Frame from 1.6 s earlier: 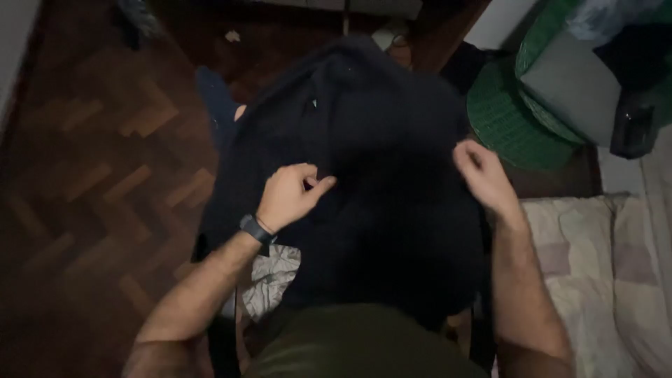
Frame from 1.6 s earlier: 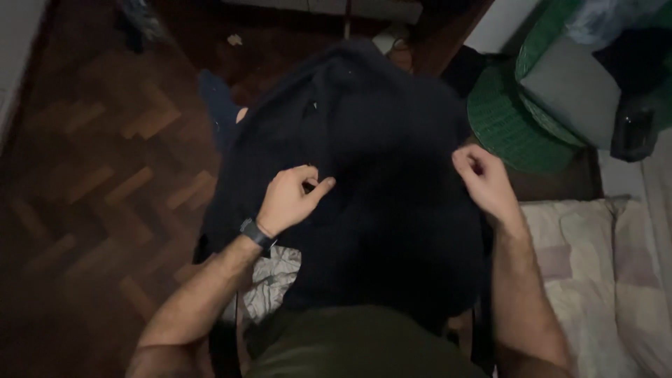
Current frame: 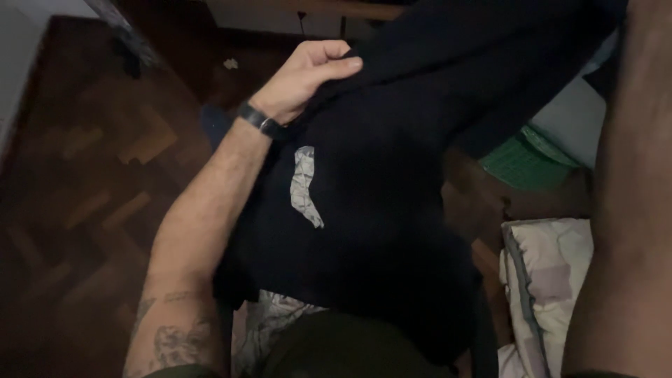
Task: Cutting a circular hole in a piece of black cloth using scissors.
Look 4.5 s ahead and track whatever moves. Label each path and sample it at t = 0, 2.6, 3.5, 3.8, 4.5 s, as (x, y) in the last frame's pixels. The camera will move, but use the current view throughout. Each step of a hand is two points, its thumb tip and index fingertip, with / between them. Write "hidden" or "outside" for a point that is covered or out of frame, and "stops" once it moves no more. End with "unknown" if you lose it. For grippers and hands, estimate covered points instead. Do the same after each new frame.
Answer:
black cloth: (383, 184) (384, 219) (390, 220) (428, 191) (384, 177)
left hand: (358, 71)/(365, 75) (308, 128)/(299, 121) (345, 183)/(354, 146) (387, 148)/(393, 145) (281, 149)/(282, 150)

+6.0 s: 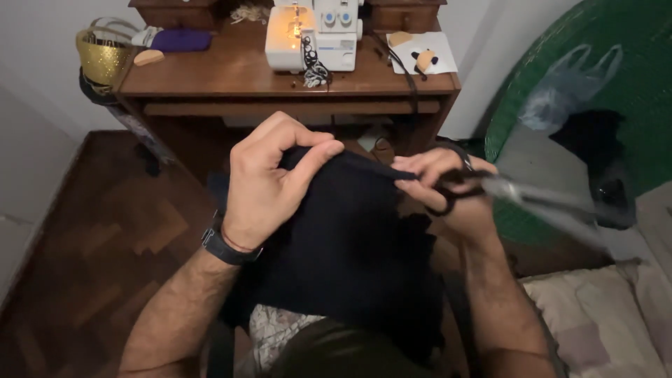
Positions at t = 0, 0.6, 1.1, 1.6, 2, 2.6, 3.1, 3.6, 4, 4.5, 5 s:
black cloth: (341, 242) (338, 268) (357, 269) (409, 249) (450, 263) (457, 234) (356, 238) (291, 291) (284, 308) (239, 312) (245, 308)
black-handled metal scissors: (499, 189) (438, 250) (456, 259) (542, 210) (624, 147) outside outside (359, 157) (294, 169) (314, 184) (332, 179)
left hand: (334, 145)/(321, 142) (308, 220)/(304, 217) (328, 222)/(322, 220) (413, 195)/(408, 190) (516, 208)/(513, 198) (400, 220)/(387, 212) (131, 222)/(123, 211) (179, 238)/(177, 237) (246, 241)/(226, 238) (289, 263)/(285, 245) (301, 250)/(295, 240)
right hand: (404, 183)/(422, 192) (376, 240)/(400, 244) (390, 256)/(394, 246) (451, 236)/(455, 232) (525, 203)/(523, 200) (599, 131)/(595, 134) (544, 132)/(535, 132) (336, 199)/(335, 202) (287, 210)/(284, 217) (299, 237)/(302, 236) (316, 230)/(306, 221)

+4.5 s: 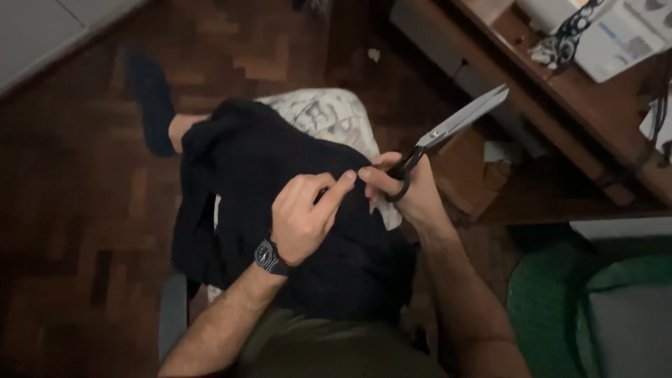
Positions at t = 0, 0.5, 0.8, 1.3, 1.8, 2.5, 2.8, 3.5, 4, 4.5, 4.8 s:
black cloth: (262, 194) (270, 196) (271, 192) (260, 203) (295, 167) (284, 154) (296, 180) (274, 112) (277, 215) (278, 237) (297, 242)
black-handled metal scissors: (430, 140) (453, 150) (449, 136) (451, 134) (430, 156) (445, 129) (429, 142) (528, 135) (456, 189) (478, 182) (555, 198)
left hand: (337, 189)/(348, 173) (358, 188)/(362, 176) (371, 195)/(362, 179) (342, 151)/(342, 136) outside (356, 201)/(371, 184) (270, 130)/(241, 108) outside (216, 175)/(207, 170) (346, 197)/(317, 207) (292, 161)/(237, 180)
right hand: (363, 169)/(365, 171) (384, 178)/(382, 161) (385, 161)/(383, 170) (403, 171)/(387, 170) (372, 181)/(370, 180) (385, 157)/(385, 146) (366, 172)/(365, 171) (438, 133)/(438, 123) (394, 204)/(398, 201) (393, 220)/(395, 210) (445, 241)/(454, 229)

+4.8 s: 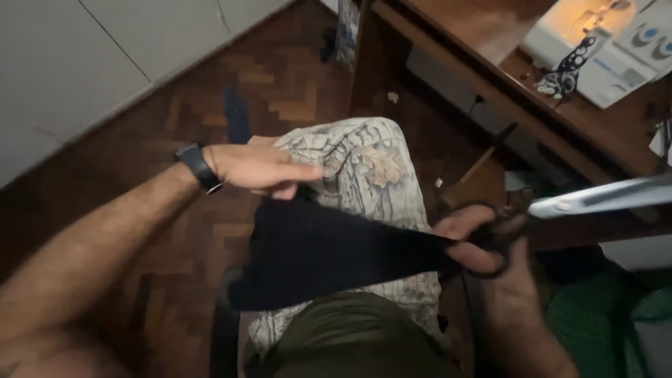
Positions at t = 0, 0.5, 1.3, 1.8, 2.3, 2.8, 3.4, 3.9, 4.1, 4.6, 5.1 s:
black cloth: (320, 252) (339, 227) (327, 218) (305, 203) (295, 185) (296, 168) (296, 196) (297, 196) (301, 199) (301, 198) (311, 193)
black-handled metal scissors: (544, 208) (634, 223) (452, 248) (450, 236) (433, 233) (430, 239) (430, 229) (438, 231) (438, 229) (447, 239) (464, 238)
left hand: (318, 184)/(272, 199) (231, 154)/(238, 144) (337, 176)/(305, 162) (226, 246)/(233, 221) (359, 256)/(360, 238) (344, 229)/(369, 210) (362, 280)/(367, 296) (359, 270)/(361, 282) (368, 276)/(369, 274) (349, 283)/(344, 282) (390, 261)/(394, 254)
right hand: (453, 252)/(459, 239) (531, 246)/(533, 241) (394, 254)/(398, 258) (388, 248)/(395, 251) (373, 251)/(375, 252) (376, 258)/(377, 255) (381, 256)/(378, 255) (384, 255)/(384, 256) (386, 258)/(384, 263) (395, 272)/(393, 277) (408, 265)/(408, 271)

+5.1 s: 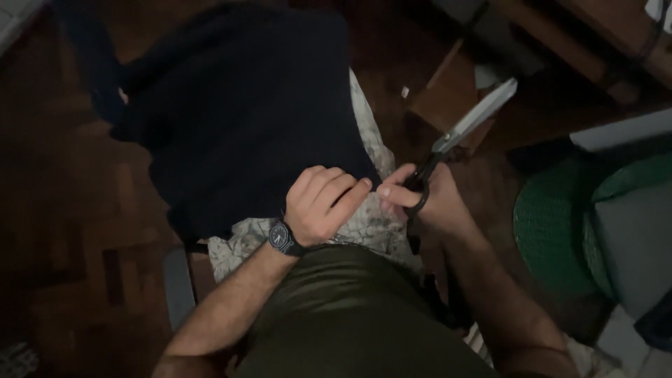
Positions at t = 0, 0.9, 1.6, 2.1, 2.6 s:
black cloth: (252, 121) (250, 130) (252, 144) (264, 163) (267, 169)
black-handled metal scissors: (443, 146) (437, 162) (407, 243) (402, 251) (409, 263)
left hand: (361, 187)/(364, 180) (362, 209)/(376, 198) (373, 208)/(380, 202) (377, 224)/(389, 215) (381, 232)/(390, 224)
right hand: (383, 186)/(383, 192) (383, 211)/(386, 216) (398, 308)/(401, 295) (393, 304)/(398, 303) (406, 318)/(416, 319)

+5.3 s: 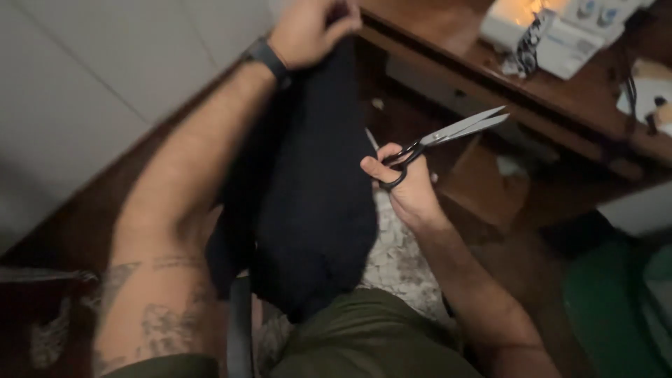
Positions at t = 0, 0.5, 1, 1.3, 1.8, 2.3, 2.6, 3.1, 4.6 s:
black cloth: (304, 194) (307, 185) (314, 181) (318, 189) (321, 178) (327, 195) (325, 210) (331, 212) (312, 187)
black-handled metal scissors: (433, 139) (427, 155) (437, 153) (440, 155) (430, 176) (440, 174) (443, 179) (437, 177) (380, 279)
right hand: (367, 160)/(377, 164) (380, 177)/(385, 174) (384, 170)/(387, 166) (387, 161)/(388, 156) (373, 188)/(375, 191) (389, 196)/(392, 202) (389, 202)/(393, 205) (383, 206)/(382, 206) (363, 314)/(372, 337)

